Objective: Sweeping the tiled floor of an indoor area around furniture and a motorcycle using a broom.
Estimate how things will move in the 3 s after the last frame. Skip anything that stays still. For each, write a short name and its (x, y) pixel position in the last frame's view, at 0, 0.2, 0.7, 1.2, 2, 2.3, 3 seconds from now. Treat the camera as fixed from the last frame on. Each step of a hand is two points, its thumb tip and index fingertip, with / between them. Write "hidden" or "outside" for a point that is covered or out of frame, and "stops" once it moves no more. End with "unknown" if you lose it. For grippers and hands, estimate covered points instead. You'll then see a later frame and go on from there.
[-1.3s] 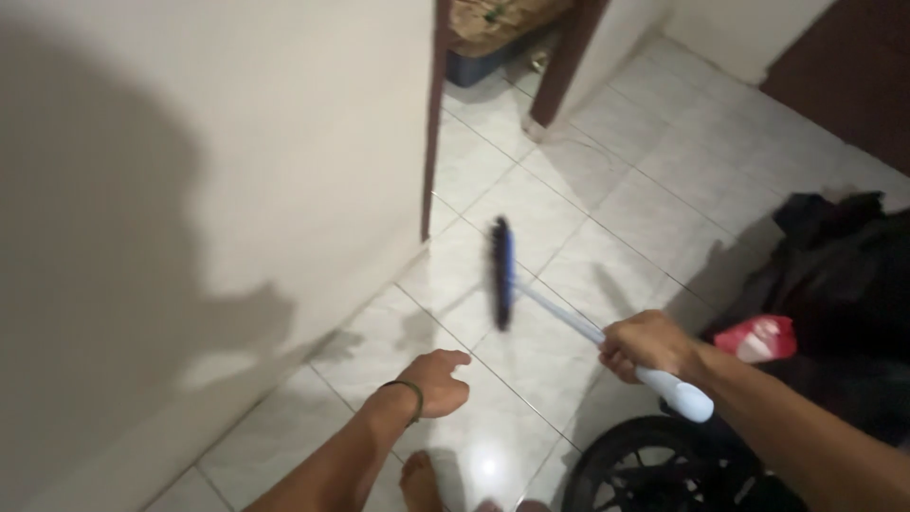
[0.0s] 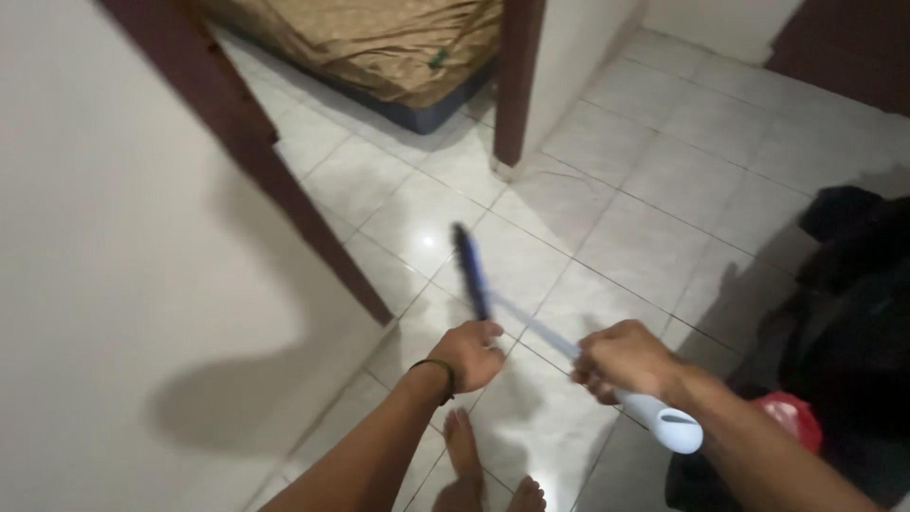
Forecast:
blue broom with black bristles: (555, 340) (528, 323) (631, 239) (611, 186) (774, 107) (774, 75) outside
left hand: (496, 354)/(496, 332) (503, 330)/(509, 315) (479, 232)/(486, 226) (570, 169)/(572, 171) (666, 88)/(665, 94) (699, 53)/(699, 60) (810, 1)/(810, 13)
right hand: (584, 358)/(570, 365) (577, 332)/(571, 352) (658, 264)/(657, 271) (684, 195)/(671, 206) (809, 120)/(806, 127) (816, 87)/(814, 101) outside

